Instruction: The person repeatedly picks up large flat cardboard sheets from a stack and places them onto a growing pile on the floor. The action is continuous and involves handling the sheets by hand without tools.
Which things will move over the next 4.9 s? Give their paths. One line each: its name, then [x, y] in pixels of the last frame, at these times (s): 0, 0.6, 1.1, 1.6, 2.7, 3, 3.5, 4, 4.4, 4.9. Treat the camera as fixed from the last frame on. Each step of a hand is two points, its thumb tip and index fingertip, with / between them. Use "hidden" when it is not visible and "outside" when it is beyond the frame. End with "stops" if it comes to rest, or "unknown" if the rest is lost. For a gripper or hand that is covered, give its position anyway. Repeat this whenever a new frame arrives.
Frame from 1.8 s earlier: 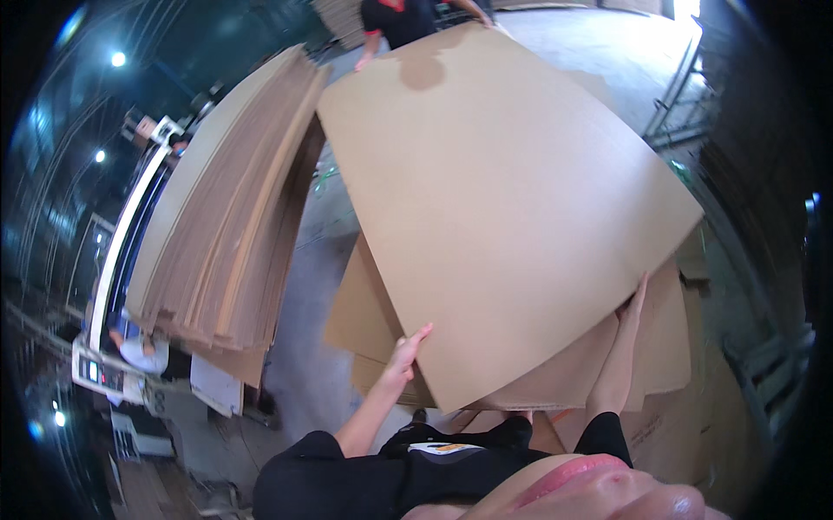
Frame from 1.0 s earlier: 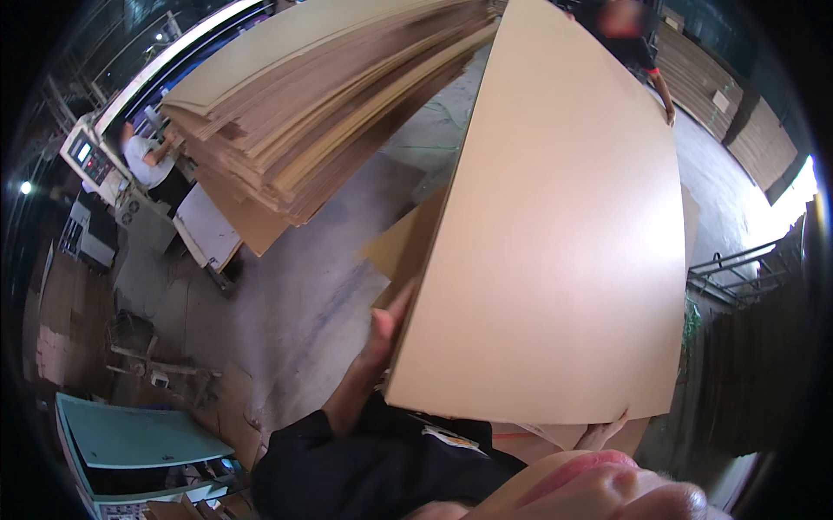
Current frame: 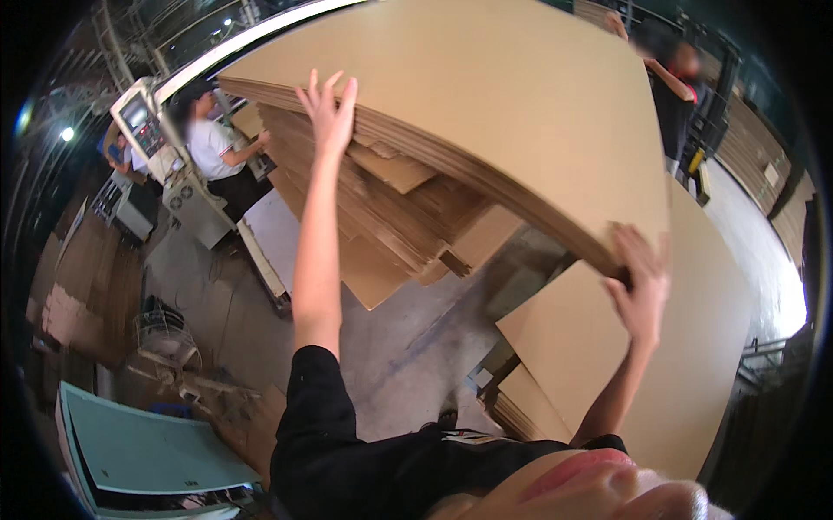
bundle of large brown cardboard sheets: [495, 84] [434, 69] [403, 62] [443, 34] stops
bundle of large brown cardboard sheets: [664, 351] [664, 351] [664, 351] [664, 351] [664, 351] [642, 320] [657, 334] [685, 335] [685, 335] [689, 322]
left hand: [358, 87]/[347, 76] [334, 100]/[315, 92] [317, 122]/[309, 109] [453, 339]/[442, 321] [521, 385]/[507, 375] [530, 395]/[515, 381] [536, 363]/[525, 359] [553, 396]/[545, 396] [585, 404]/[573, 413] [612, 396]/[593, 406]
right hand: [619, 278]/[635, 232] [737, 225]/[683, 212] [375, 70]/[367, 105] [541, 397]/[526, 405] [567, 491]/[555, 492] [544, 490]/[531, 494] [536, 475]/[527, 480] [564, 502]/[556, 500] [631, 494]/[624, 490] [642, 472]/[633, 469]

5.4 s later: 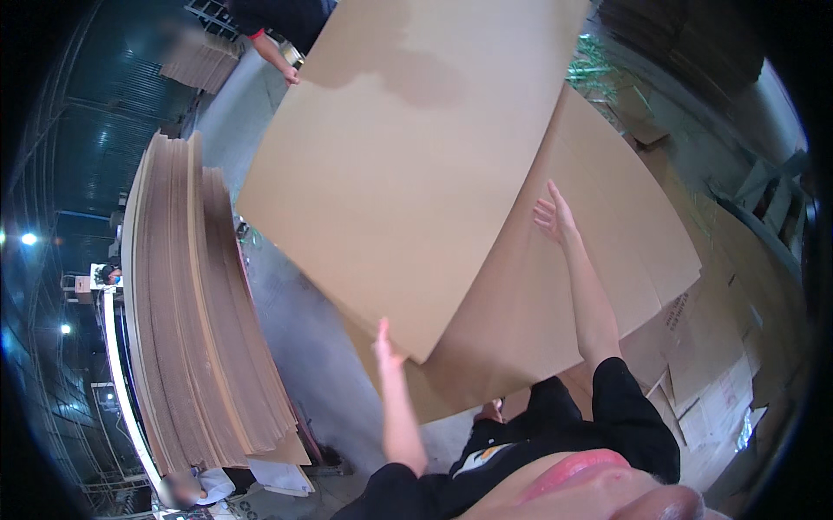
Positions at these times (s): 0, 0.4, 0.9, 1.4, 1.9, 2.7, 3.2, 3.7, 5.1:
bundle of large brown cardboard sheets: [410, 143] [433, 120] [447, 155] [456, 156] [460, 180] [401, 246] [377, 279] [309, 299] [141, 395]
left hand: [384, 323]/[391, 320] [389, 413]/[399, 408] [430, 395]/[438, 394] [501, 298]/[514, 297] [442, 368]/[452, 363] [388, 447]/[407, 421] [373, 421]/[376, 407] [318, 492]/[306, 472] [163, 515]/outside
right hand: [551, 185]/[547, 195] [386, 289]/[389, 295] [603, 231]/[619, 231] [596, 258]/[602, 270] [564, 361]/[551, 359] [570, 327]/[566, 319] [555, 367]/[540, 361] [620, 322]/[604, 316] [178, 471]/[146, 436]

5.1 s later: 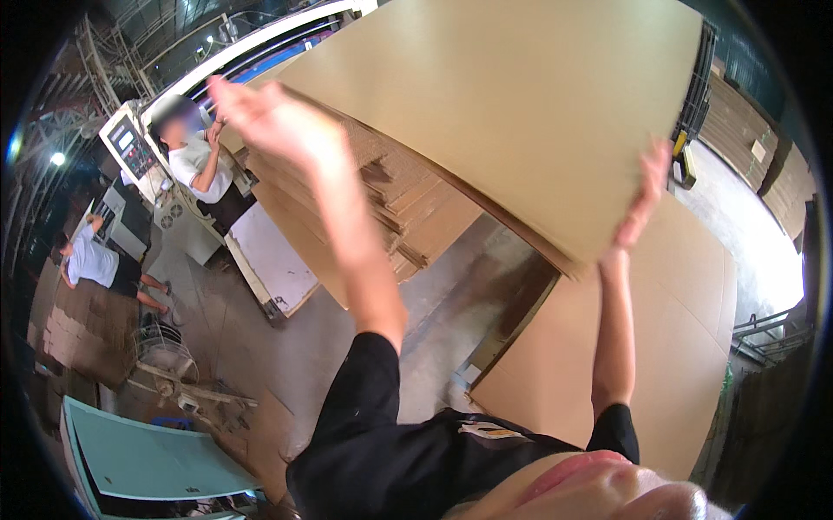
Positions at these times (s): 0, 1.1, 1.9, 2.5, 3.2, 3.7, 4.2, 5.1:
bundle of large brown cardboard sheets: [521, 91] [316, 111] [355, 92] [387, 86] [389, 99] [390, 100] [391, 87] [443, 61]
left hand: [267, 88]/[225, 81] [316, 162]/[306, 140] [310, 170]/[305, 151] [310, 171]/[304, 147] [313, 171]/[298, 143] [317, 169]/[302, 142] [316, 168]/[302, 141] [487, 346]/[492, 352]
right hand: [635, 221]/[646, 162] [537, 446]/[543, 447] [508, 482]/[509, 482] [482, 443]/[482, 447] [462, 439]/[458, 440] [455, 433]/[455, 438] [453, 432]/[454, 439] [438, 462]/[440, 466]

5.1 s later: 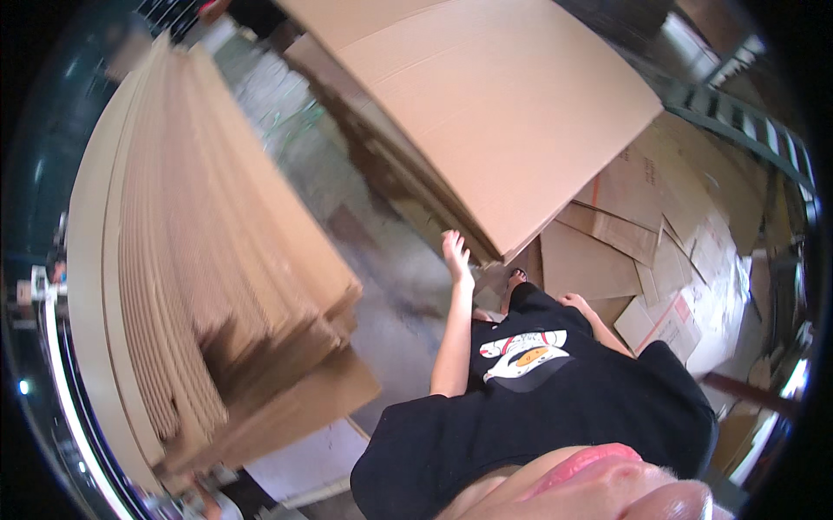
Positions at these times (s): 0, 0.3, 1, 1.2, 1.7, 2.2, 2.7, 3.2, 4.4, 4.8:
bundle of creased brown cardboard sheets: [488, 91] [474, 67] [487, 64] [488, 40] [488, 40] [488, 40] [488, 40] [488, 40] [488, 40] [458, 48]
left hand: [447, 234]/[450, 230] [462, 209]/[462, 213] [422, 162]/[412, 177] [448, 175]/[432, 184] [512, 244]/[482, 235] [515, 248]/[478, 247] [503, 195]/[477, 210] [513, 196]/[503, 212] [509, 172]/[518, 183] [520, 133]/[527, 128]
right hand: [557, 301]/[560, 299] [587, 302]/[583, 308] [608, 215]/[606, 223] [603, 207]/[600, 214] [606, 262]/[607, 266] [612, 241]/[609, 254] [606, 160]/[603, 170] [604, 163]/[601, 172] [624, 174]/[621, 182] [645, 209]/[641, 217]

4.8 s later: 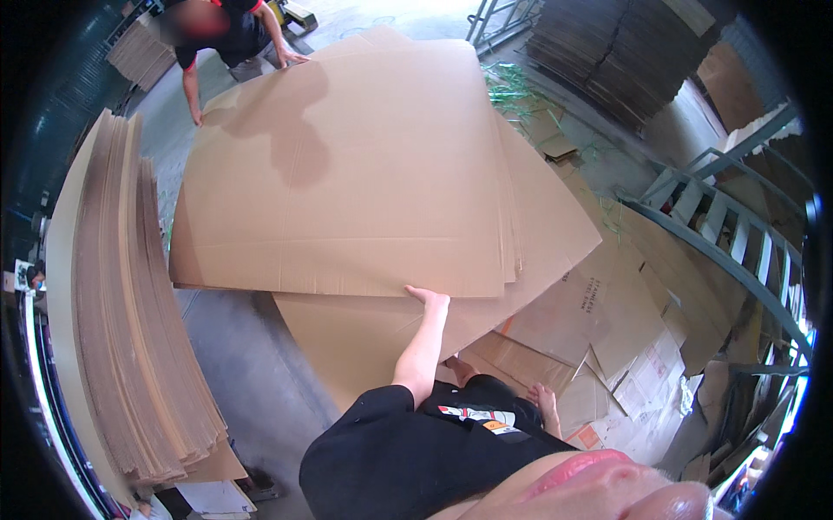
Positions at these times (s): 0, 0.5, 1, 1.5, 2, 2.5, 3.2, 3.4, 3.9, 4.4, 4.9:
bundle of creased brown cardboard sheets: [358, 169] [386, 170] [418, 166] [413, 172] [389, 174] [351, 183] [274, 216] [193, 275] [376, 11] [438, 77] [380, 130]
left hand: [407, 284]/[424, 271] [434, 291]/[447, 287] [447, 281]/[456, 281] [395, 300]/[412, 292] [378, 309]/[391, 306] [337, 341]/[345, 335] [329, 434]/[304, 402] [416, 460]/[366, 460] unknown
right hand: [537, 385]/[532, 388] [546, 378]/[541, 379] [555, 313]/[549, 315] [487, 321]/[483, 319] [525, 267]/[506, 269] [533, 233]/[520, 233] [525, 237]/[499, 232] [496, 268]/[462, 264] [456, 343]/[461, 297] [522, 239]/[520, 229] [539, 259]/[542, 246]

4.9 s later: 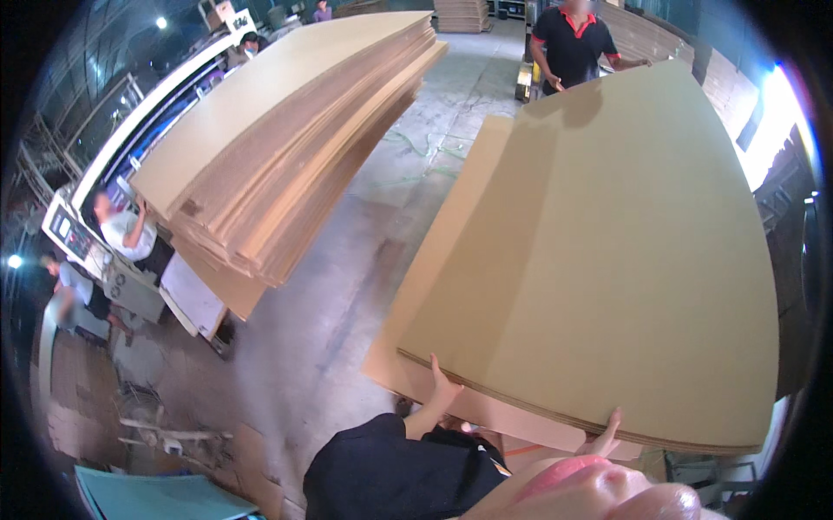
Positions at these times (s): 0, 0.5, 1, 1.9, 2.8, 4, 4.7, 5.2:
bundle of creased brown cardboard sheets: [612, 247] [584, 249] [448, 175] [283, 135] [216, 132] [245, 95] stops
left hand: [433, 355]/[455, 356] [429, 347]/[438, 342] [371, 317]/[352, 282] [140, 154]/[129, 156] [190, 208]/[191, 200] [404, 360]/[389, 355] [413, 370]/[404, 361] [410, 371]/[401, 361]
right hand: [618, 413]/[623, 411] [625, 421]/[618, 413] [549, 368]/[535, 355] [319, 212]/[330, 187] [171, 205]/[177, 179] [439, 479]/[435, 486] [455, 476]/[455, 484] [431, 492]/[434, 498]

